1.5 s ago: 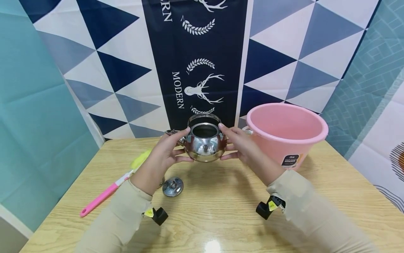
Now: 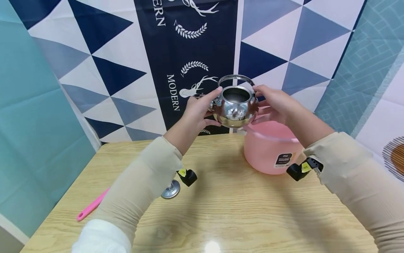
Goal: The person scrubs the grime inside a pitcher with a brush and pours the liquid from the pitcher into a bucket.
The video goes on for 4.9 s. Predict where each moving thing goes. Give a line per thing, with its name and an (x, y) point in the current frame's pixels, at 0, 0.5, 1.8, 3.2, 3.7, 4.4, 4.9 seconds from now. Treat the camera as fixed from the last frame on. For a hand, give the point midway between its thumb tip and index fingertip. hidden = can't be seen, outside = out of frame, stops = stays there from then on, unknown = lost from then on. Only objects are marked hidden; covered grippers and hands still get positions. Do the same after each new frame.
stainless steel teapot: (235, 105) (247, 104) (259, 90) (264, 84) (265, 83) (267, 81) (269, 79)
left hand: (217, 92) (231, 90) (253, 85) (263, 88) (264, 88) (266, 88) (268, 87)
right hand: (258, 90) (268, 90) (287, 88) (291, 89) (291, 89) (292, 88) (293, 86)

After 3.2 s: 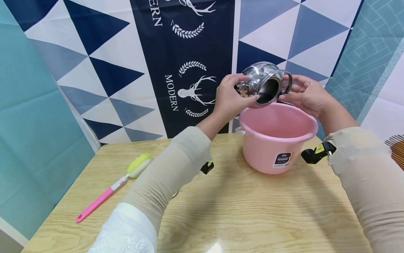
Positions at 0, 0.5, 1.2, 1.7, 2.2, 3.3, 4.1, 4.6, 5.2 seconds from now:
stainless steel teapot: (262, 84) (263, 82) (265, 80) (267, 78) (268, 77) (269, 76) (270, 73) (272, 70) (273, 68)
left hand: (261, 88) (262, 88) (264, 88) (265, 87) (266, 86) (267, 84) (269, 82) (270, 81) (271, 79)
right hand: (289, 88) (289, 88) (290, 87) (291, 85) (293, 84) (294, 83) (295, 80) (297, 79) (297, 78)

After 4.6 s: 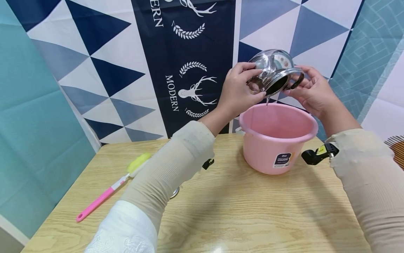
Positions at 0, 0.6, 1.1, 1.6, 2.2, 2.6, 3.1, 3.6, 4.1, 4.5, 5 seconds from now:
stainless steel teapot: (272, 71) (273, 69) (274, 67) (274, 65) (275, 65) (277, 64) (280, 62) (283, 63) (285, 63) stops
left hand: (270, 81) (271, 79) (272, 78) (272, 77) (273, 79) (273, 82) (274, 81) (275, 83) (277, 85) stops
right hand: (296, 80) (297, 78) (298, 76) (298, 75) (297, 74) (297, 75) (299, 72) (301, 71) (306, 65) stops

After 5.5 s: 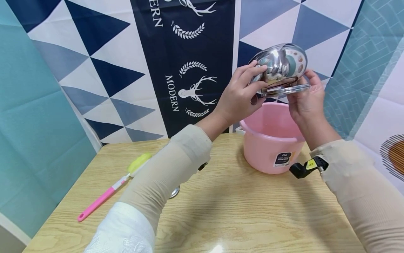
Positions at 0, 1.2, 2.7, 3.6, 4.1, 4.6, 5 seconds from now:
stainless steel teapot: (280, 68) (243, 90) (209, 135) (204, 151) (204, 158) stops
left hand: (271, 89) (236, 81) (196, 121) (193, 140) (195, 148) (197, 151) (196, 151)
right hand: (301, 71) (272, 91) (232, 123) (224, 142) (224, 148) stops

